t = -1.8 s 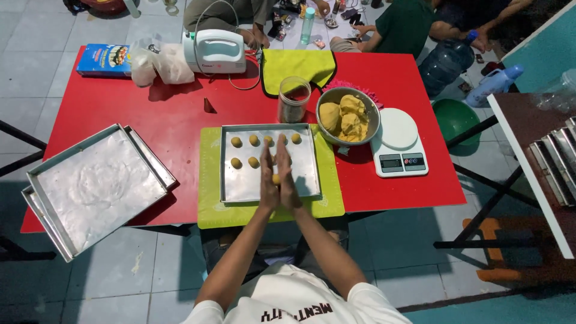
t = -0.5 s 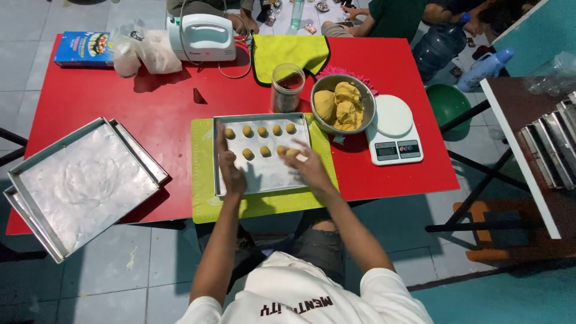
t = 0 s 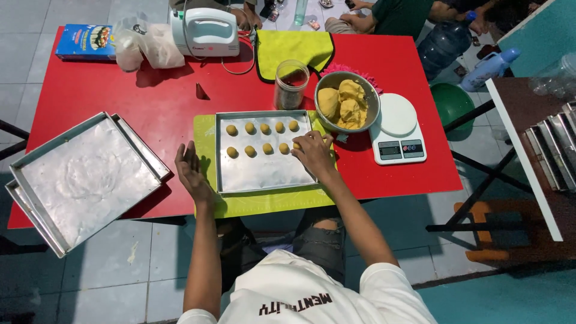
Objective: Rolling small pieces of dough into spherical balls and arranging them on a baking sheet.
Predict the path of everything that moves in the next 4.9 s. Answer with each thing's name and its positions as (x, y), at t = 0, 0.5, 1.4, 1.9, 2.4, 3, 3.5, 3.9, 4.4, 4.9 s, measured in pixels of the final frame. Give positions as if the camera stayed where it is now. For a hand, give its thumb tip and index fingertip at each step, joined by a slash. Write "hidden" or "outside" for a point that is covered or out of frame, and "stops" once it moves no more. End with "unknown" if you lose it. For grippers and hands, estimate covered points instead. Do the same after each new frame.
left hand: (181, 164)/(180, 145) (184, 162)/(184, 144) (191, 158)/(188, 143) (193, 158)/(188, 143) (193, 159)/(188, 144) (195, 158)/(189, 144) (196, 157)/(188, 144) stops
right hand: (292, 152)/(293, 142) (294, 154)/(294, 140) (343, 118)/(365, 114) (340, 119)/(360, 113) (350, 112)/(355, 101) (352, 113)/(351, 108) (357, 117)/(352, 111) (358, 120)/(363, 103) (353, 114)/(352, 109) (357, 103)/(365, 96)

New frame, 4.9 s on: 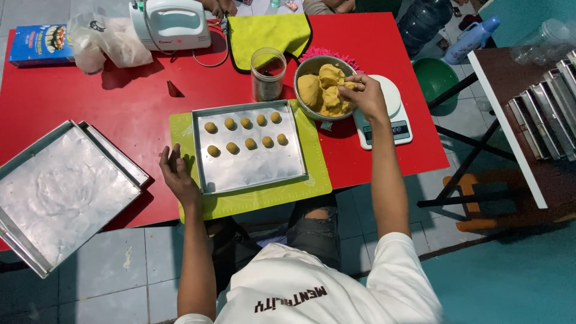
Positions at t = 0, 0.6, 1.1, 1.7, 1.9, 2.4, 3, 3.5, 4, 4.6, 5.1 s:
ragged piece of yellow dough: (351, 86) (382, 98) stops
tiny pinch of yellow dough: hidden hidden hidden hidden hidden hidden hidden (340, 101) (346, 95) (380, 105) hidden
left hand: (177, 159)/(166, 147) (178, 159)/(167, 148) (179, 158)/(168, 147) (187, 157)/(178, 148) stops
right hand: (338, 88)/(346, 80) (378, 103)/(392, 90) (369, 108)/(374, 103) (312, 138)/(314, 135) (335, 114)/(337, 110) (330, 104)/(340, 107) (339, 103)/(338, 101) (338, 103)/(340, 101) (339, 97)/(341, 88) (379, 108)/(379, 102) (328, 126)/(329, 123)

